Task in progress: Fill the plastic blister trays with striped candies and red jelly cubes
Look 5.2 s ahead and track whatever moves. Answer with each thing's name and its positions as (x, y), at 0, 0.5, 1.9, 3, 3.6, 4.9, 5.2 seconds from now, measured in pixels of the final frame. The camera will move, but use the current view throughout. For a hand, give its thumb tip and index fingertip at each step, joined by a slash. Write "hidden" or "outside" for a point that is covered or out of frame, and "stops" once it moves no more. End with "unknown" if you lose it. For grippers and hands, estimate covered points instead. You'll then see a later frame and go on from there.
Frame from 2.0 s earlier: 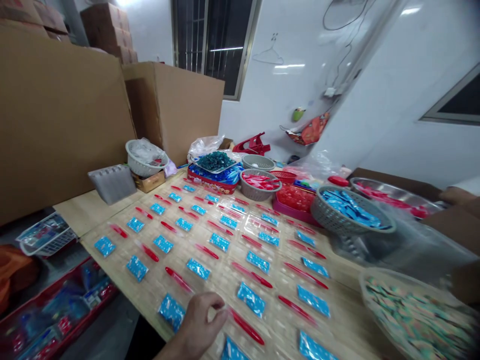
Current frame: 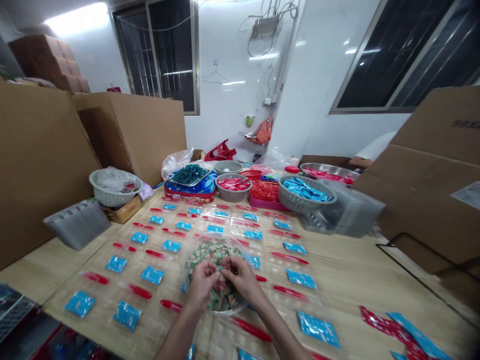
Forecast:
left hand: (222, 272)/(217, 271) (223, 269)/(217, 265) (215, 265)/(213, 264) (216, 267)/(218, 266) (216, 283)/(221, 277) (208, 268)/(209, 264) (204, 265)/(204, 261)
right hand: (224, 271)/(222, 270) (226, 272)/(225, 270) (222, 261)/(222, 261) (220, 268)/(225, 266) (224, 276)/(221, 275) (224, 267)/(222, 271) (222, 271)/(217, 277)

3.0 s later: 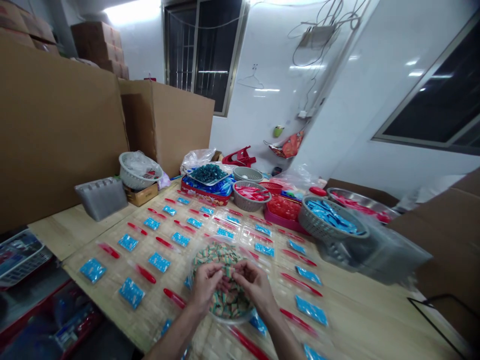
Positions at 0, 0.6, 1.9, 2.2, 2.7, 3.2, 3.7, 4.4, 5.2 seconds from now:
left hand: (226, 270)/(228, 270) (223, 287)/(229, 282) (217, 269)/(217, 266) (213, 266)/(213, 261) (214, 266)/(214, 263) (220, 263)/(218, 263) (228, 279)/(226, 276) (225, 274)/(224, 268) (225, 277)/(224, 273)
right hand: (232, 273)/(235, 272) (233, 282)/(229, 280) (232, 272)/(230, 276) (230, 276)/(223, 280) (230, 282)/(225, 286) (232, 271)/(234, 274) (230, 269)/(233, 273) (230, 272)/(230, 273) (229, 276)/(226, 277)

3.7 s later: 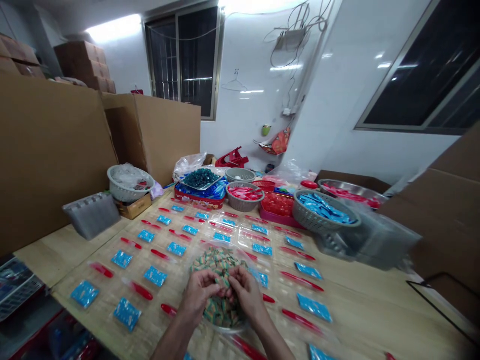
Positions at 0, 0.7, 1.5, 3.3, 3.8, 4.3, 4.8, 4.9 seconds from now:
handful of striped candies: (223, 281) (221, 276) (221, 279) (289, 230) (283, 234) (282, 235) hidden hidden
right hand: (226, 275)/(230, 279) (225, 279)/(226, 280) (225, 283)/(223, 284) (289, 233)/(287, 233) (287, 237)/(283, 239) (285, 237)/(281, 239) (255, 247)/(253, 250) (240, 260)/(236, 261)

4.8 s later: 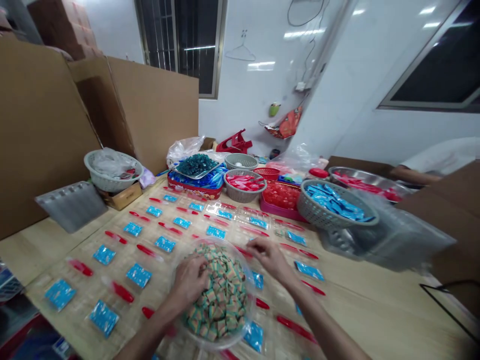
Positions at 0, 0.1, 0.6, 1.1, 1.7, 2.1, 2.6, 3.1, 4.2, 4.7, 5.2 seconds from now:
handful of striped candies: hidden hidden hidden (205, 280) (207, 286) (205, 284) (210, 287) (204, 291) (206, 295) (205, 297) (206, 290)
left hand: (204, 271)/(209, 270) (207, 270)/(211, 266) (206, 276)/(210, 275) (204, 289)/(201, 282) (204, 296)/(207, 278) (205, 294)/(203, 284) (204, 295)/(208, 294) (203, 292)/(202, 286) (199, 299)/(207, 297) (200, 291)/(205, 288) (205, 299)/(209, 283)
right hand: (250, 247)/(247, 249) (230, 263)/(226, 263) (219, 276)/(216, 271) (218, 294)/(207, 272) (215, 291)/(209, 280) (218, 284)/(209, 280) (214, 280)/(214, 276) (208, 296)/(205, 287) (207, 301)/(210, 300) (204, 308)/(208, 301) (209, 295)/(205, 288)

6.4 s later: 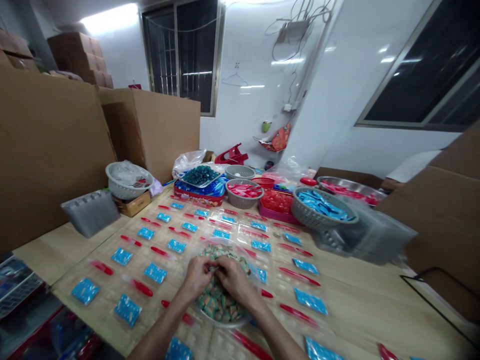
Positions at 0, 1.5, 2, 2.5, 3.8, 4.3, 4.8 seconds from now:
handful of striped candies: (213, 267) (244, 218) hidden hidden hidden hidden hidden
left hand: (211, 274)/(217, 269) (214, 262)/(213, 264) (208, 260)/(214, 256) (213, 257)/(212, 255) (210, 254)/(208, 255) (212, 258)/(213, 268) (215, 263)/(215, 263)
right hand: (219, 274)/(209, 269) (248, 220)/(245, 221) (231, 246)/(223, 243) (218, 256)/(214, 254) unknown

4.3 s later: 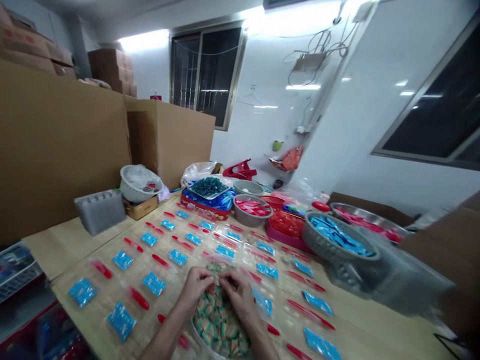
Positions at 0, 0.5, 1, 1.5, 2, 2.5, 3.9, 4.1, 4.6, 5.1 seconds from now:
handful of striped candies: (217, 279) (217, 277) (218, 279) (218, 280) (211, 277) (211, 267) (219, 279) (217, 281) (219, 276) (217, 281)
left hand: (216, 277)/(216, 289) (219, 283)/(218, 283) (217, 284)/(216, 279) (215, 278)/(212, 276) (217, 278)/(212, 276) (220, 278)/(216, 277) (217, 279)/(212, 275) (217, 281)/(215, 276) (221, 283)/(217, 278) (223, 285)/(218, 281)
right hand: (219, 278)/(217, 281) (220, 278)/(218, 278) (219, 282)/(217, 284) (230, 293)/(222, 285) (221, 279)/(215, 278) (208, 260)/(200, 259) (224, 287)/(222, 284) (219, 285)/(221, 283) (221, 282)/(220, 275) (225, 285)/(218, 280)

